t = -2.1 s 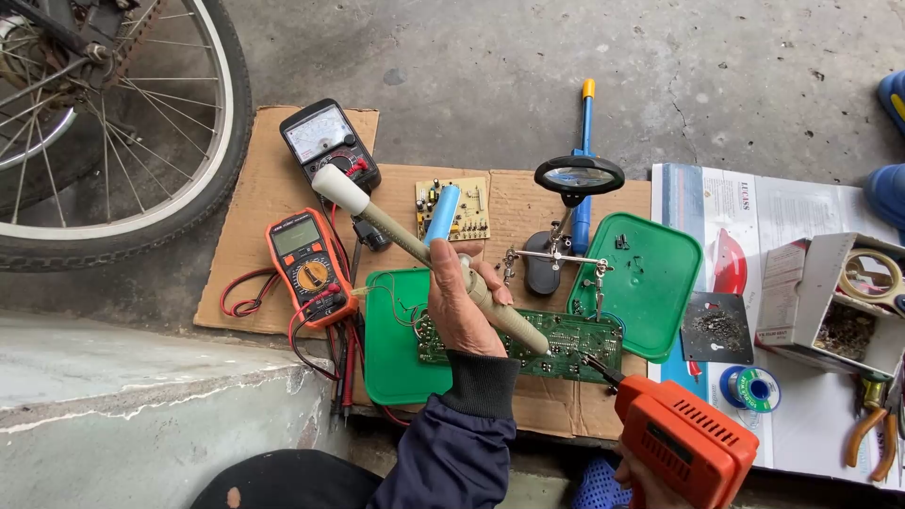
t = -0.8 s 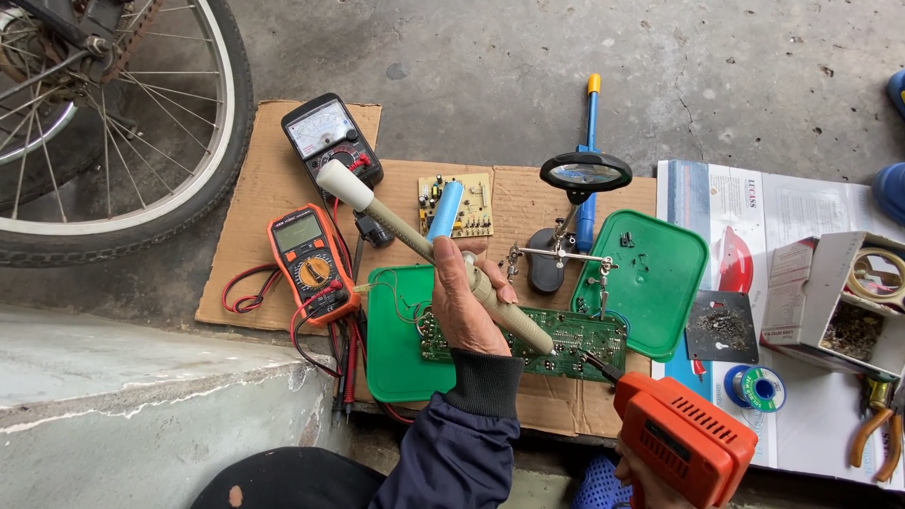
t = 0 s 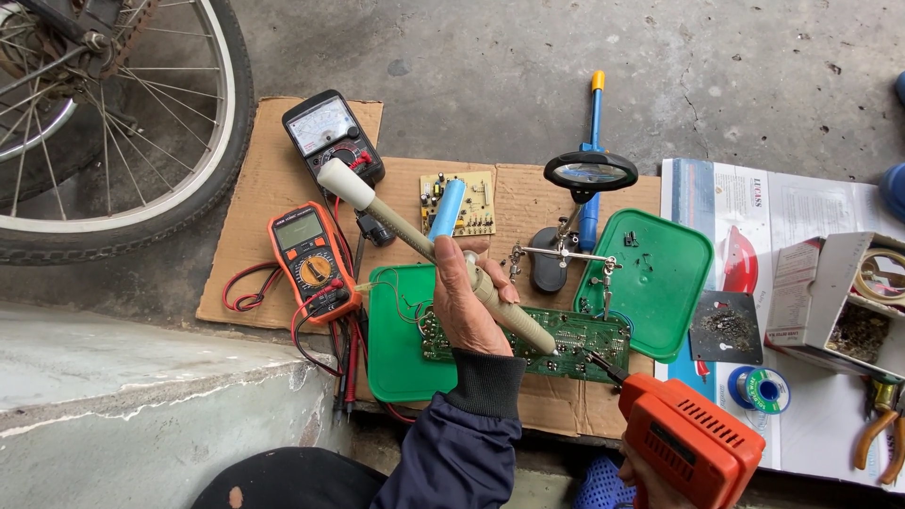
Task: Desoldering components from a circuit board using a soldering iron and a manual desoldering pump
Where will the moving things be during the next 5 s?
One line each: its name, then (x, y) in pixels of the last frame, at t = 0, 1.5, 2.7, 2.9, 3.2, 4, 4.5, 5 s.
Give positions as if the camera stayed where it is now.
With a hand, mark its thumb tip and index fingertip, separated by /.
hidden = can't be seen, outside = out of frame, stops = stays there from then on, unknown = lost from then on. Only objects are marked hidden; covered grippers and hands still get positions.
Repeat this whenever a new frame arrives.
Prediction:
beige desoldering pump with white cap: (433, 253) (436, 250) (497, 220) (546, 213) (616, 215) (556, 213) (676, 452) (663, 501)
orange soldering gun: (690, 437) (685, 439) (685, 440) (685, 439) (685, 439) (725, 458) outside outside
left hand: (439, 246)/(487, 250) (443, 239)/(490, 242) (517, 210)/(545, 219) (571, 208)/(584, 220) (644, 212)/(648, 236) (611, 227)/(568, 199) (625, 464)/(626, 416) (594, 480)/(591, 473)
right hand: (630, 441)/(659, 396) (629, 445)/(660, 400) (628, 438)/(652, 399) (628, 440)/(643, 409) (627, 440)/(639, 411) (657, 448)/(665, 438) outside/(895, 425) (818, 443)/(798, 428)

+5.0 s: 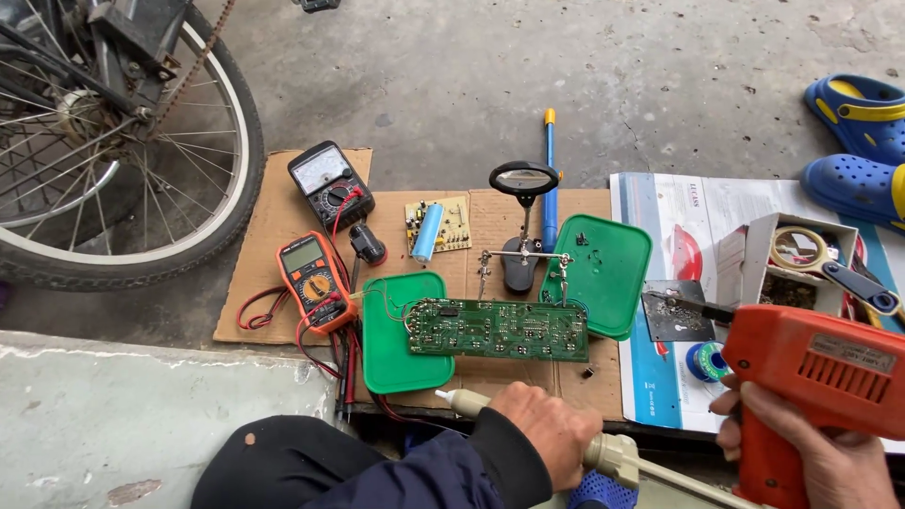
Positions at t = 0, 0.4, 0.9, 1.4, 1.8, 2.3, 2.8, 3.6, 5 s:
beige desoldering pump with white cap: (629, 461) (645, 468) (665, 473) (481, 221) (436, 227) (441, 237) (442, 238) (449, 243) (472, 230)
orange soldering gun: (813, 375) (792, 347) (855, 374) (722, 417) (655, 405) (648, 400) stops
left hand: (569, 450)/(565, 444) (602, 462)/(599, 456) (627, 468)/(622, 459) (498, 253)/(509, 251) (466, 223)/(472, 216) (479, 225)/(471, 234) (479, 227)/(475, 237) (487, 229)/(476, 243) (513, 223)/(502, 230)
right hand: (745, 386)/(733, 380) (711, 353)/(699, 348) (777, 367)/(761, 355) (657, 430)/(687, 390) (603, 418)/(622, 376) (600, 415)/(615, 376) (601, 417)/(620, 375) stops

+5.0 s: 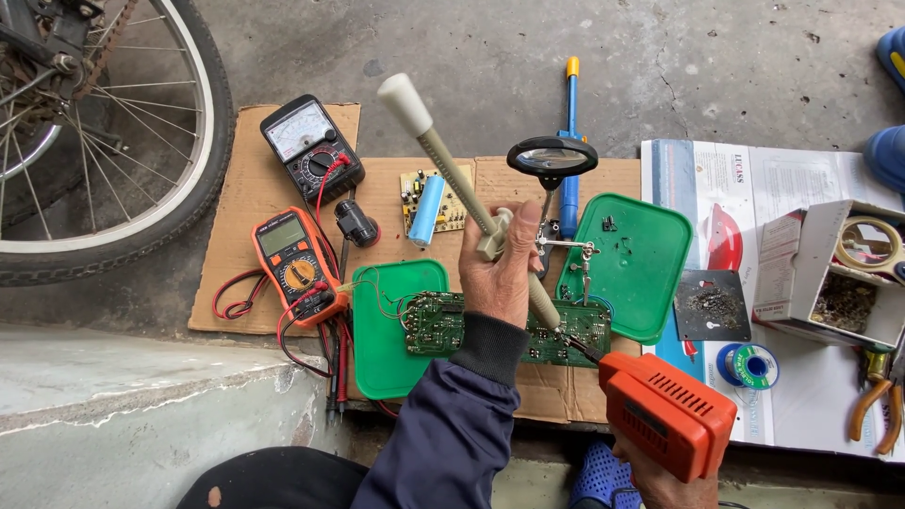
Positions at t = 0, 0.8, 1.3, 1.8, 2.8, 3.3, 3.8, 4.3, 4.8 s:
beige desoldering pump with white cap: (481, 216) (524, 207) (534, 208) (532, 207) (722, 508) (624, 491) (512, 433) (655, 502) (590, 284)
orange soldering gun: (667, 410) (669, 411) (668, 412) (665, 411) outside (855, 453) (785, 454) (820, 458) outside
left hand: (531, 211)/(516, 216) (574, 214)/(555, 215) (584, 214)/(565, 220) (582, 215)/(557, 223) (693, 502)/(686, 474) (595, 477)/(580, 463) (634, 497)/(605, 496) (636, 472)/(613, 468) (598, 325)/(518, 344)
right hand: (615, 417)/(643, 375) (616, 420)/(647, 372) (612, 413)/(635, 375) (611, 414)/(637, 375) outside (762, 454)/(736, 435) (697, 449)/(708, 427) (735, 459)/(738, 431) (860, 355)/(866, 356)

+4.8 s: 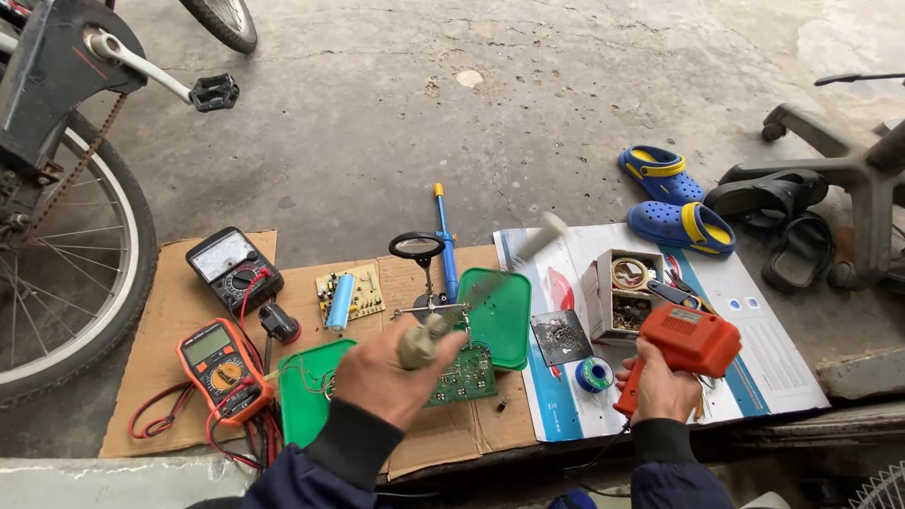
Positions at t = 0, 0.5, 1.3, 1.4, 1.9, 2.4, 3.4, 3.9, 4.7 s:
beige desoldering pump with white cap: (450, 317) (355, 267) (334, 303) (339, 302) (319, 306) (330, 313) (353, 316) (358, 313) (401, 283)
orange soldering gun: (686, 341) (686, 336) (547, 440) (549, 438) (550, 434) (552, 439) (546, 444) stops
left hand: (461, 343)/(411, 368) (372, 277)/(369, 289) (367, 288)/(362, 293) (369, 290)/(367, 294) (327, 302)/(363, 299) (362, 294)/(370, 305) (397, 296)/(391, 308) (404, 296)/(395, 308) (434, 281)/(430, 289)
right hand: (640, 342)/(646, 343) (639, 335)/(638, 347) (500, 450)/(514, 415) (499, 453)/(516, 412) (501, 446)/(523, 405) (506, 451)/(532, 410) (502, 452)/(520, 422) (502, 458)/(528, 419) (502, 449)/(518, 415)

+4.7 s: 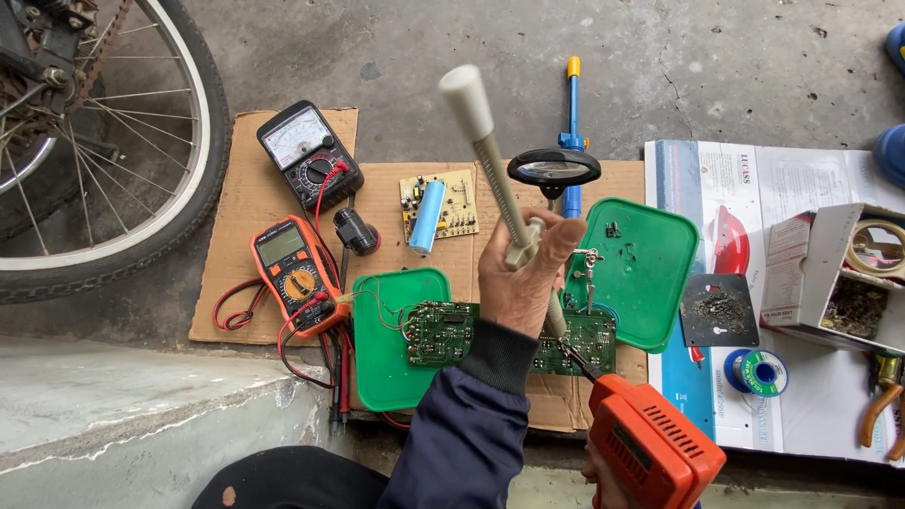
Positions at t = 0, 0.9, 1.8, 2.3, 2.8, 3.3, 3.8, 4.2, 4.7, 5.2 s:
beige desoldering pump with white cap: (515, 223) (587, 196) (635, 498) outside (507, 425) (516, 296) (427, 220) (422, 227) (432, 234) (435, 238)
orange soldering gun: (653, 440) (646, 439) outside (824, 477) (766, 461) (892, 486) (670, 442) (664, 435) stops
left hand: (570, 234)/(554, 234) (646, 208)/(587, 234) outside/(616, 456) outside/(560, 494) (618, 489)/(602, 491) (587, 340)/(511, 300) (470, 218)/(467, 229) (465, 210)/(478, 229) (471, 221)/(488, 243) (465, 224)/(495, 235)
right hand: (601, 433)/(627, 395) (607, 419)/(615, 438) (866, 456)/(826, 446) (737, 458)/(717, 446) (673, 446)/(673, 446) (806, 440)/(753, 431) (607, 443)/(655, 402) (600, 434)/(659, 391) (600, 435)/(656, 392) (598, 432)/(650, 387)

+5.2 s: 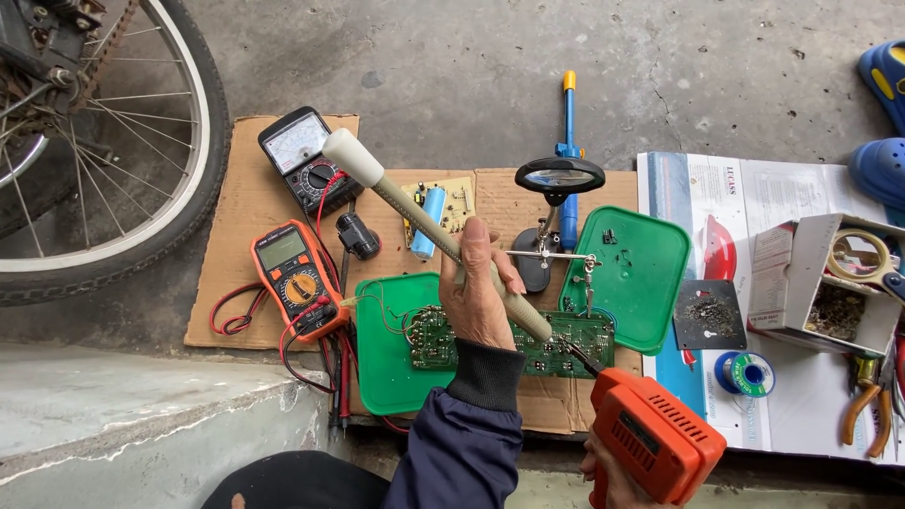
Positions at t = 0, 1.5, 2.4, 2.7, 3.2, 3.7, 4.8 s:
beige desoldering pump with white cap: (441, 240) (481, 235) (558, 199) (533, 201) (619, 139) (813, 479) (519, 426)
orange soldering gun: (656, 431) (654, 440) (654, 435) (653, 434) (881, 454) hidden (802, 440)
left hand: (471, 227)/(498, 239) (523, 228)/(523, 237) (598, 200)/(587, 211) (569, 193)/(560, 211) (593, 201)/(615, 136) (757, 493)/(837, 425) (653, 497)/(639, 481)
right hand: (594, 431)/(644, 387) (592, 437)/(636, 396) (595, 428)/(636, 391) (594, 429)/(636, 387) (805, 415)/(790, 409) unknown

